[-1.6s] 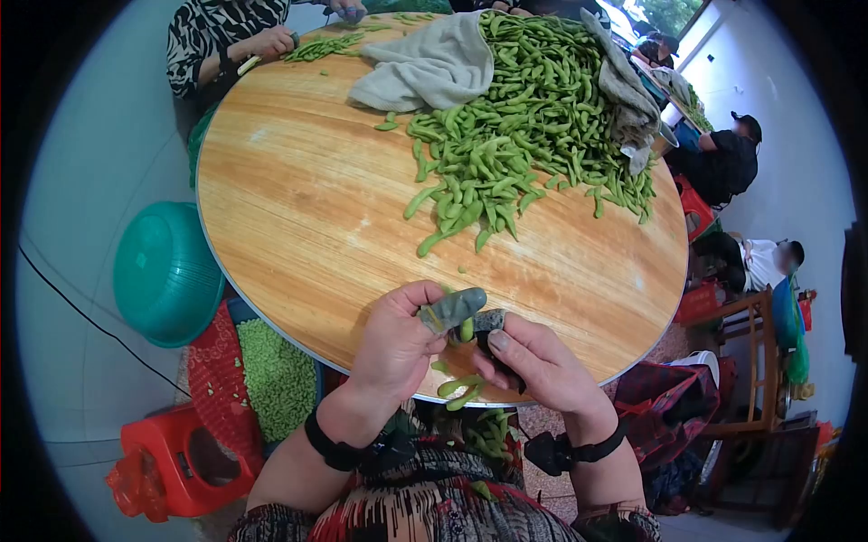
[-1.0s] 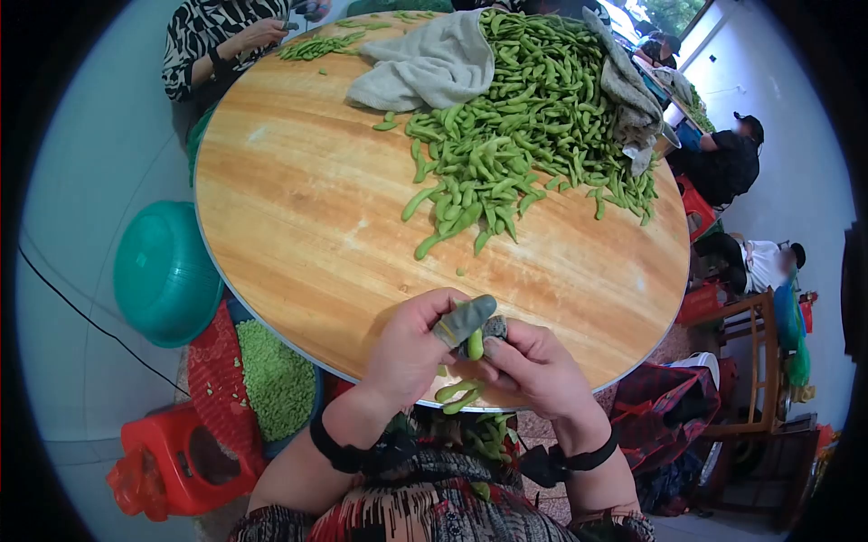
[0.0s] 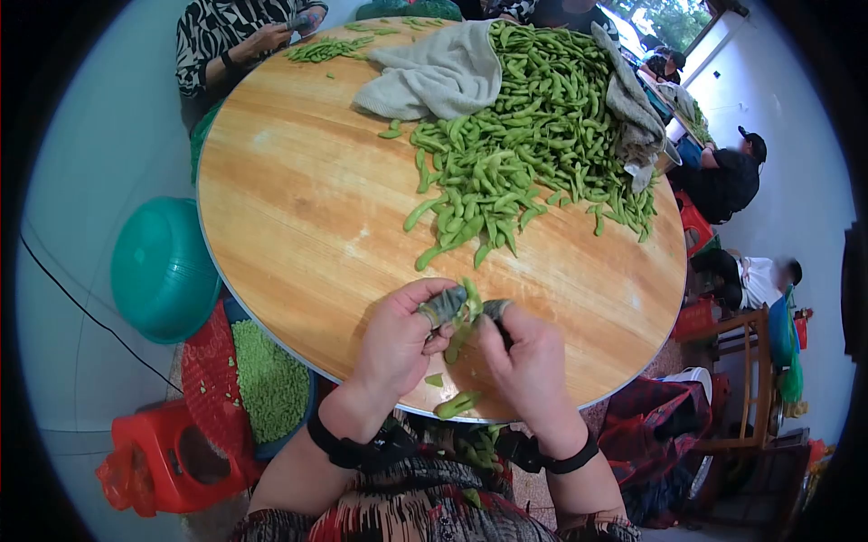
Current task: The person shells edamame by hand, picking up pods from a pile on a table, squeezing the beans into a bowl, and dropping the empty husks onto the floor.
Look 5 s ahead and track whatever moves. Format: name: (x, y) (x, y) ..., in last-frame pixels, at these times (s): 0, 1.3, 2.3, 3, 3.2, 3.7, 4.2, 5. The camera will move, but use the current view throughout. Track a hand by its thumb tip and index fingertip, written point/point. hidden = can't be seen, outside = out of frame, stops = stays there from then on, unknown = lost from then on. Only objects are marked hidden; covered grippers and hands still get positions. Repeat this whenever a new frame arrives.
green edamame pod: (469, 304) (415, 329) hidden hidden hidden hidden hidden hidden
green edamame pod: (429, 256) (431, 254) (485, 338) (484, 360) (486, 357) (475, 321) (474, 327) (477, 305)
handful of shelled beans: hidden hidden hidden (436, 341) (443, 346) (455, 324) (454, 329) (454, 336)
left hand: (450, 309)/(456, 286) (391, 323)/(399, 295) (462, 339)/(474, 310) (464, 350)/(474, 327) (478, 345)/(479, 337) (489, 334)/(491, 317) (474, 319)/(486, 292) (460, 314)/(470, 297)
right hand: (484, 323)/(494, 328) (426, 260)/(455, 271) (494, 350)/(489, 365) (510, 360)/(494, 378) (506, 360)/(489, 372) (499, 344)/(495, 349) (470, 344)/(493, 341) (477, 329)/(498, 339)

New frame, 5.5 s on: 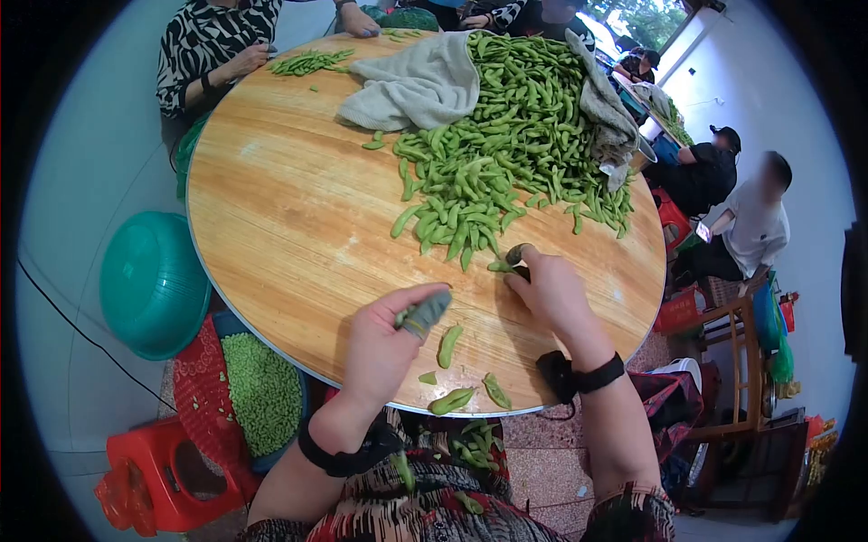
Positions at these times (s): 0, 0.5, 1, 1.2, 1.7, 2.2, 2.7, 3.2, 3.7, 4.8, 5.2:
green edamame pod: (500, 267) (478, 332) (478, 351) (466, 333) (459, 306) (478, 321) (462, 296) hidden hidden hidden hidden
green edamame pod: hidden hidden hidden hidden hidden (471, 255) (471, 255) (465, 283) (471, 327) (463, 325) (463, 330)
handful of shelled beans: (403, 317) (419, 330) (437, 343) (444, 348) (434, 323) (429, 325) (424, 327) (425, 338) hidden (449, 343) (417, 350)
left hand: (431, 318)/(442, 287) (464, 341)/(473, 318) (466, 353)/(474, 340) (475, 360)/(481, 346) (455, 324)/(459, 282) (467, 332)/(483, 294) (449, 334)/(458, 318) (432, 343)/(448, 336) (458, 326)/(467, 309) (450, 347)/(475, 300) (442, 353)/(466, 329)
right hand: (505, 277)/(520, 269) (510, 325)/(495, 335) (494, 353)/(484, 369) (487, 351)/(474, 359) (475, 304)/(473, 314) (485, 307)/(486, 312) (478, 285)/(481, 295) (485, 289)/(491, 278) (500, 343)/(493, 366) (486, 337)/(480, 331) (480, 326)/(481, 337)

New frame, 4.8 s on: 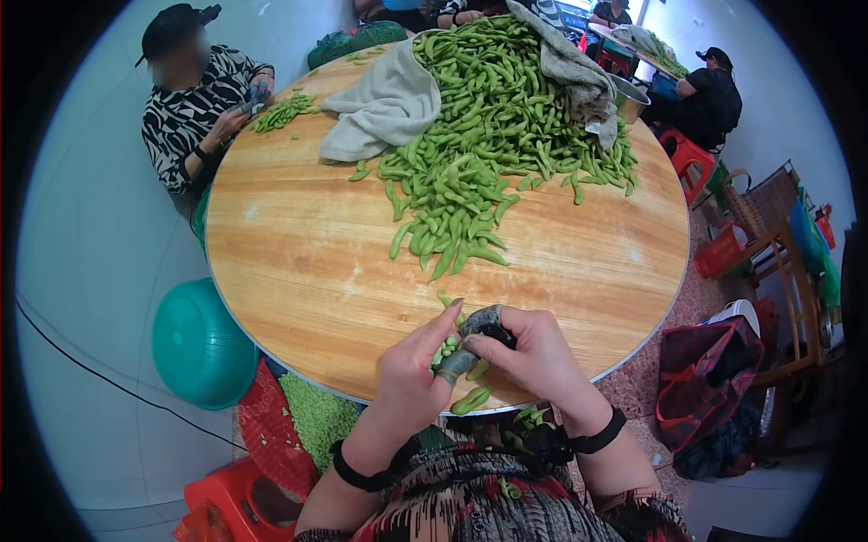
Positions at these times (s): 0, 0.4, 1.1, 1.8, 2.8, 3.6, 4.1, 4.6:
green edamame pod: (488, 255) (488, 255) (476, 263) (471, 342) (449, 337) (443, 353) (439, 363) (480, 405)
green edamame pod: hidden hidden hidden (443, 276) (443, 276) (443, 276) (443, 276) (439, 299)
handful of shelled beans: (445, 350) (414, 361) hidden hidden hidden hidden hidden hidden
left hand: (450, 352)/(459, 305) (440, 360)/(452, 335) (265, 403)/(248, 390) (453, 346)/(455, 323) (473, 338)/(467, 341) (432, 334)/(438, 302) (372, 313)/(374, 289) (420, 330)/(423, 302)
right hand: (477, 338)/(476, 332) (465, 329)/(467, 340) (499, 273)/(514, 266) (485, 345)/(481, 352) (476, 357)/(476, 368) (440, 347)/(450, 342) (464, 362)/(464, 350) (454, 314)/(463, 306)

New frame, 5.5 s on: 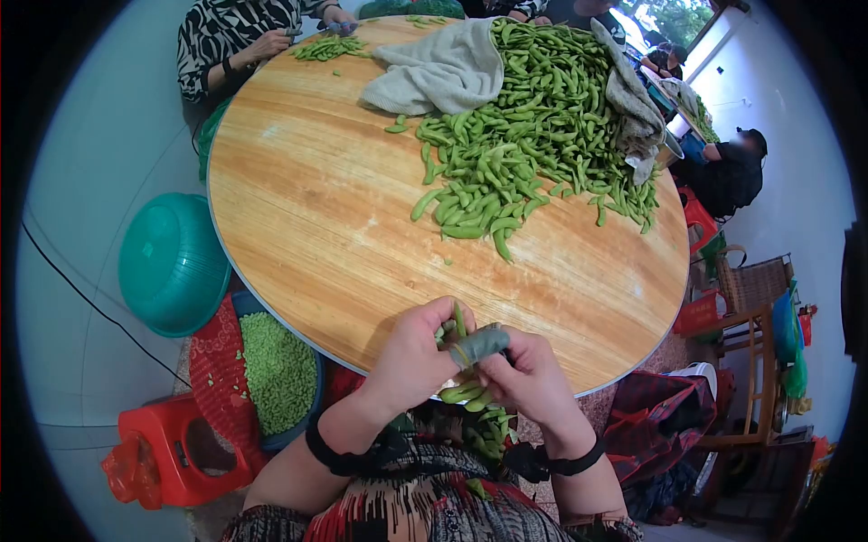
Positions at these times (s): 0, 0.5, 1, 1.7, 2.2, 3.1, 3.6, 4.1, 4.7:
green edamame pod: (458, 322) (476, 322) (471, 315) (465, 329) (474, 322) (483, 326) (468, 325) hidden hidden
green edamame pod: (462, 232) (462, 232) (462, 232) (462, 232) (462, 232) (462, 232) (462, 232) (460, 231) (478, 320)
left hand: (477, 336)/(476, 328) (464, 326)/(484, 303) (467, 326)/(469, 258) (456, 322)/(464, 310) (457, 322)/(472, 312) (460, 335)/(476, 329) (462, 336)/(476, 341) (248, 367)/(248, 348) (462, 312)/(475, 295)
right hand: (477, 350)/(469, 361) (483, 337)/(484, 355) (490, 306)/(486, 311) (478, 329)/(479, 328) (494, 320)/(493, 328) (513, 326)/(511, 329) (485, 338)/(484, 343) (477, 242)/(492, 236) (502, 329)/(489, 345)

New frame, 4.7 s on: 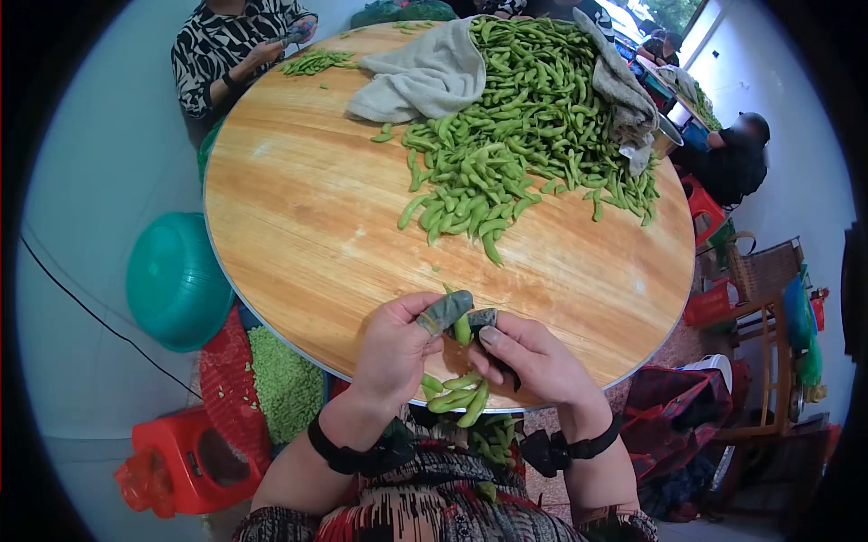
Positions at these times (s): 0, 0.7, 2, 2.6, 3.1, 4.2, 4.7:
green edamame pod: (461, 327) (489, 342) hidden hidden hidden hidden hidden
green edamame pod: hidden hidden (447, 314) (478, 346) (480, 365) hidden hidden
left hand: (445, 318)/(458, 301) (472, 318)/(480, 306) (468, 418)/(494, 409) (464, 337)/(473, 324) (476, 368)/(486, 340) (443, 341)/(454, 333) (456, 352)/(452, 346)
right hand: (483, 335)/(472, 352) (502, 339)/(482, 348) (488, 300)/(510, 300) (497, 351)/(493, 367) (507, 357)/(502, 382) (477, 363)/(474, 391) (489, 368)/(477, 393)

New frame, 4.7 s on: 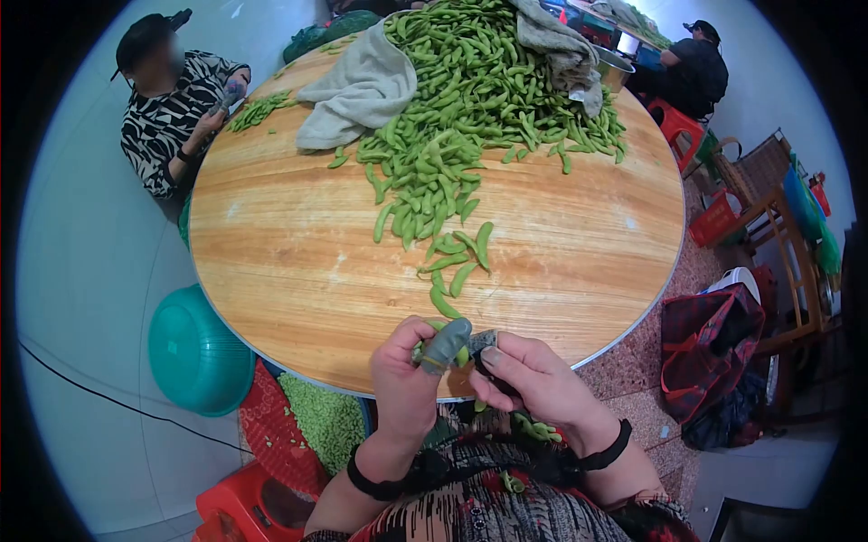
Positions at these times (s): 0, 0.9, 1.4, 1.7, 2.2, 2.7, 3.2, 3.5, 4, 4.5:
green edamame pod: (460, 354) (461, 313) (458, 350) (446, 361) (452, 377) hidden hidden hidden hidden hidden
green edamame pod: (443, 305) (443, 305) (443, 305) (443, 305) (443, 305) (435, 291) (446, 338) (458, 346) (455, 342) (455, 317)
handful of shelled beans: (418, 352) (433, 343) (422, 355) (420, 356) (417, 357) (384, 350) hidden hidden hidden (439, 339)
left hand: (452, 344)/(446, 340) (477, 334)/(458, 300) (447, 360)/(436, 287) (432, 373)/(456, 332) (445, 358)/(443, 346) (412, 353)/(409, 316) (440, 344)/(442, 319) (447, 348)/(447, 321) (446, 345)/(454, 327) (473, 335)/(466, 323)
right hand: (485, 352)/(481, 379) (489, 325)/(492, 339) (476, 333)/(472, 338) (463, 349)/(455, 350) (467, 331)/(461, 343) (458, 318)/(470, 306) (478, 347)/(474, 370) (480, 348)/(478, 372) (482, 352)/(478, 375) (484, 342)/(473, 344)

